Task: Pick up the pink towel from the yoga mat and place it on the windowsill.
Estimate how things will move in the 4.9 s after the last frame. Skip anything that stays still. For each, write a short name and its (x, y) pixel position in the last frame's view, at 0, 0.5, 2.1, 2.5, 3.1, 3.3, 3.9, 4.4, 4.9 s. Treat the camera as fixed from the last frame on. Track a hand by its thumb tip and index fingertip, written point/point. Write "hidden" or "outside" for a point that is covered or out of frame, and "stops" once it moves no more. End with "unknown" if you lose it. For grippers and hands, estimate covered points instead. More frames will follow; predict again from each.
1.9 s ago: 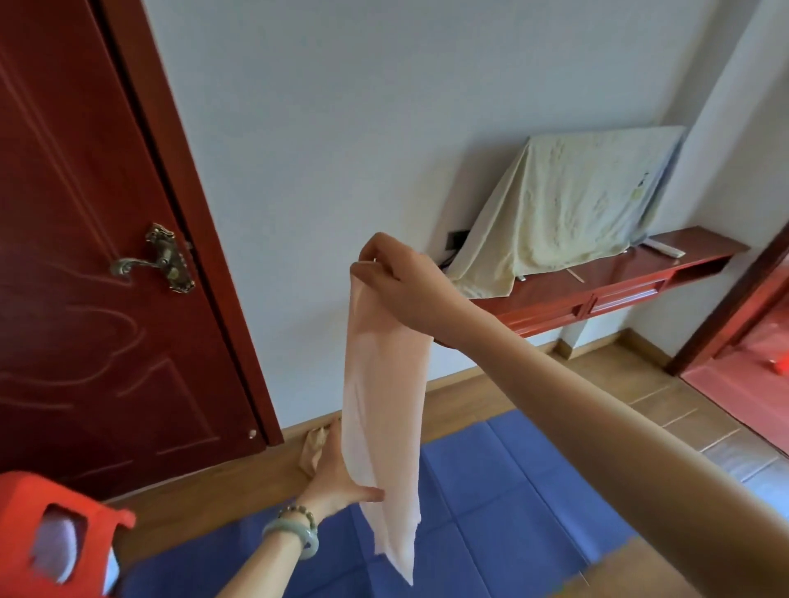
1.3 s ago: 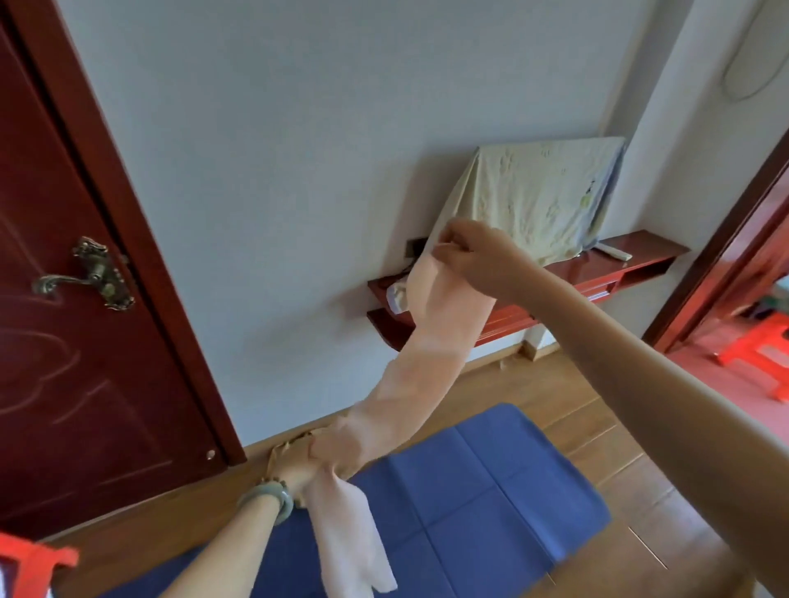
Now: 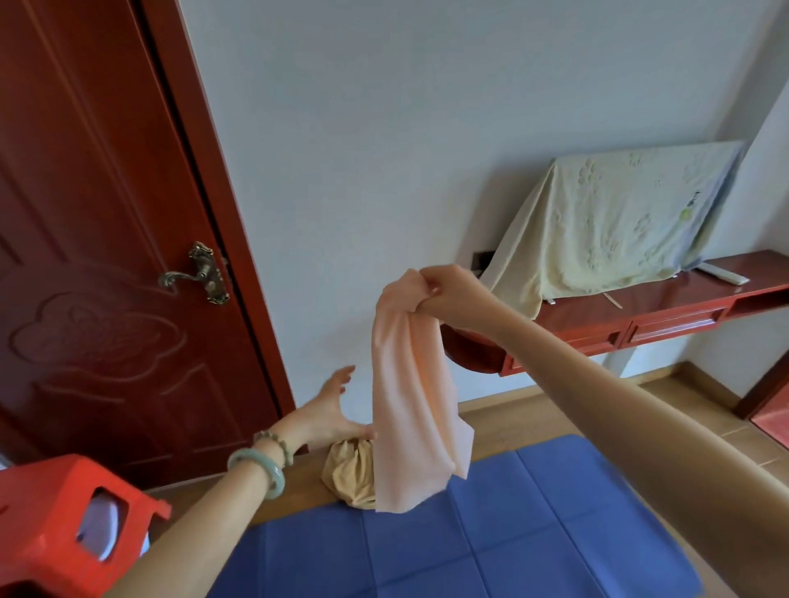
pink towel: (414, 395) (478, 380) outside outside outside outside outside outside outside
left hand: (379, 435)/(356, 368) (469, 406)/(454, 379) unknown
right hand: (415, 301)/(427, 299) (570, 301)/(569, 299) outside outside outside outside outside outside outside

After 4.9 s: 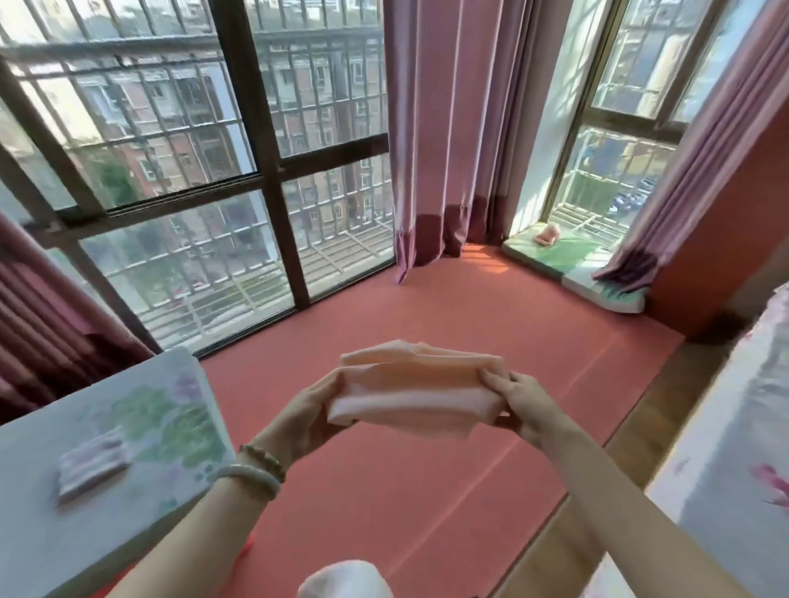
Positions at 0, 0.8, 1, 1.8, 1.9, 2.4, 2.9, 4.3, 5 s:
pink towel: (417, 388) (467, 203) (483, 188) (523, 144) (525, 140) (542, 129) (565, 135) (531, 246) (532, 238)
left hand: (344, 373)/(361, 377) (433, 191)/(441, 196) (453, 180)/(461, 184) (505, 134)/(506, 145) (507, 132)/(509, 140) (525, 125)/(530, 127) (550, 129)/(550, 137) (520, 240)/(519, 240) (534, 209)/(527, 215)
right hand: (475, 370)/(474, 375) (501, 198)/(503, 204) (515, 185)/(515, 188) (547, 144)/(547, 148) (548, 140)/(548, 145) (562, 130)/(562, 134) (582, 135)/(581, 140) (543, 251)/(546, 253) (553, 218)/(558, 221)

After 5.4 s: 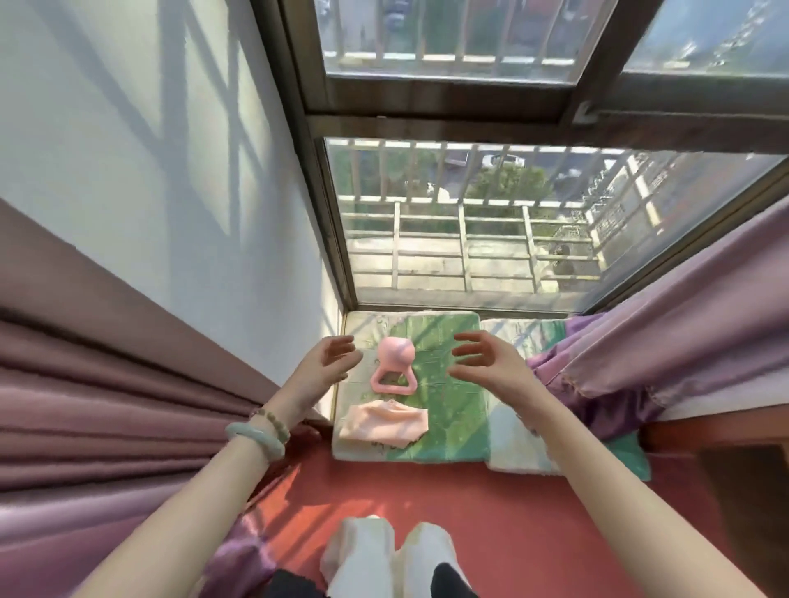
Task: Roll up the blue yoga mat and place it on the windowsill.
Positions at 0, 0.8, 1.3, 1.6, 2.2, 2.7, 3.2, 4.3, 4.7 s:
left hand: (362, 354)/(357, 339) (648, 559)/(648, 219) unknown
right hand: (451, 373)/(453, 341) outside unknown

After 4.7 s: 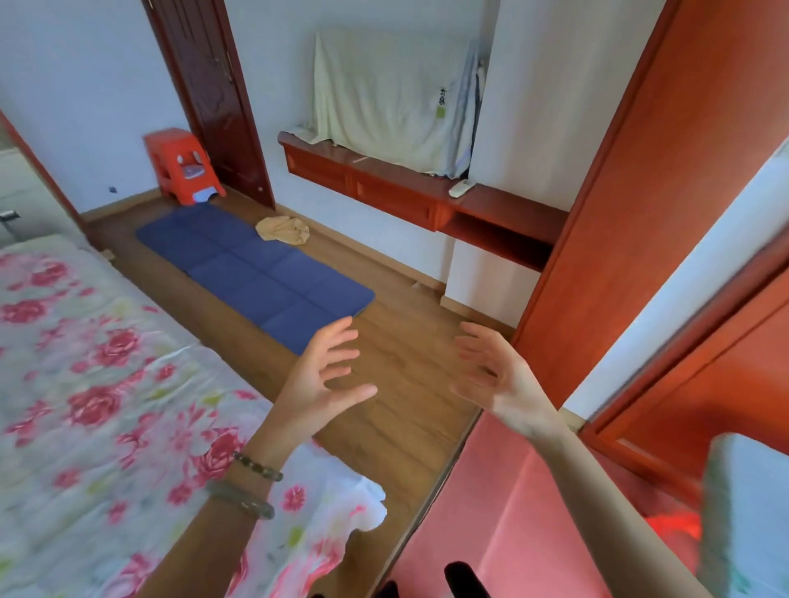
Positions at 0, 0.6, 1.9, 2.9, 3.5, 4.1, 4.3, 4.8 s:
blue yoga mat with green underside: (244, 268) (244, 268) (244, 268) (244, 268) (244, 268) (299, 312) stops
left hand: (378, 386)/(354, 319) (385, 245)/(359, 216) (320, 187)/(299, 176) (330, 300)/(319, 298) (337, 339)/(329, 332) (325, 327)/(325, 331) (321, 324)/(320, 323) (328, 331)/(320, 330)
right hand: (452, 389)/(460, 329) (432, 236)/(428, 207) (341, 174)/(333, 161) (348, 279)/(343, 273) (355, 320)/(345, 316) (346, 310)/(346, 312) stops

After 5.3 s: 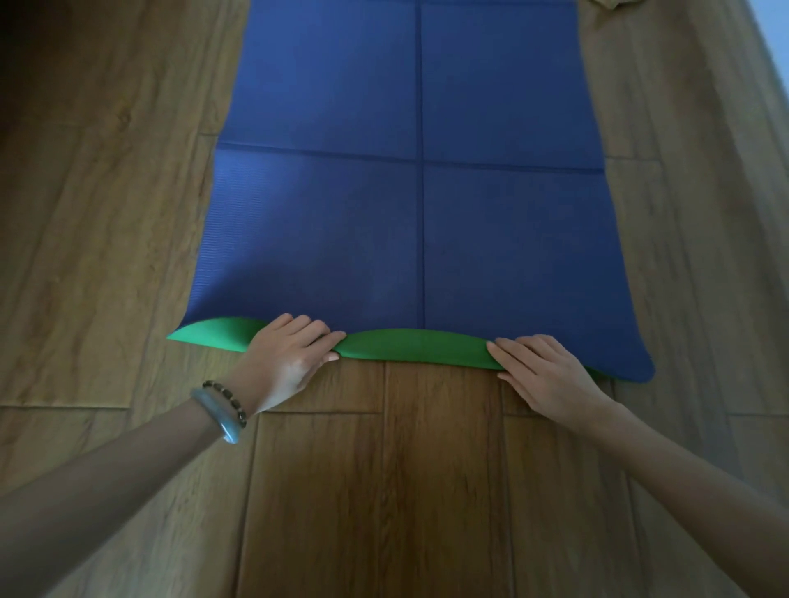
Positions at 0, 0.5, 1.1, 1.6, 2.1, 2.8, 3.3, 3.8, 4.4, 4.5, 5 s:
blue yoga mat with green underside: (419, 185) (414, 193) (404, 213) (403, 227) (403, 231) (402, 230) (400, 238) (401, 222) (402, 216) stops
left hand: (337, 348)/(336, 331) (323, 353)/(317, 356) (319, 359)/(313, 362) (324, 388)/(312, 348) (315, 400)/(311, 381) (321, 367)/(305, 362) (314, 417)/(305, 374) (316, 380)/(304, 338) (316, 340)/(300, 327) (315, 338)/(305, 317) (341, 358)/(315, 305)
right hand: (499, 367)/(495, 343) (496, 362)/(488, 354) (479, 362)/(491, 367) (475, 398)/(492, 364) (480, 412)/(484, 399) (474, 376)/(480, 366) (483, 431)/(497, 388) (492, 372)/(483, 340) (501, 374)/(481, 323) (497, 366)/(479, 317) (503, 366)/(482, 309)

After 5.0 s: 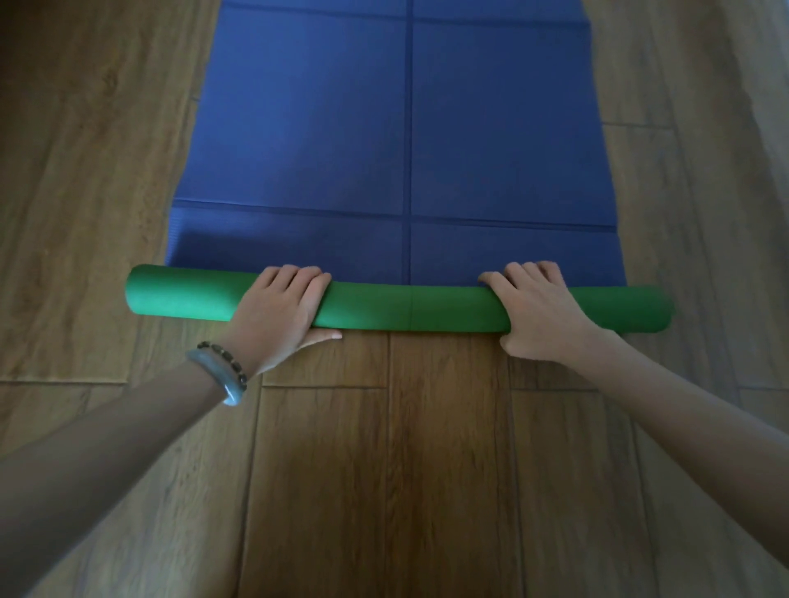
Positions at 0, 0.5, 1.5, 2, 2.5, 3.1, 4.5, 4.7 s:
blue yoga mat with green underside: (406, 179) (407, 151) (400, 190) (400, 173) (399, 157) (395, 206) (393, 176) (395, 168)
left hand: (344, 331)/(317, 278) (354, 319)/(334, 256) (344, 327)/(325, 293) (363, 330)/(333, 280) (356, 324)/(331, 252) (333, 396)/(335, 344) (342, 329)/(337, 256) (342, 320)/(318, 254)
right hand: (510, 340)/(490, 281) (495, 310)/(481, 257) (481, 357)/(462, 302) (481, 333)/(470, 273) (491, 311)/(476, 251) (481, 401)/(465, 336) (481, 334)/(472, 269) (474, 324)/(463, 256)

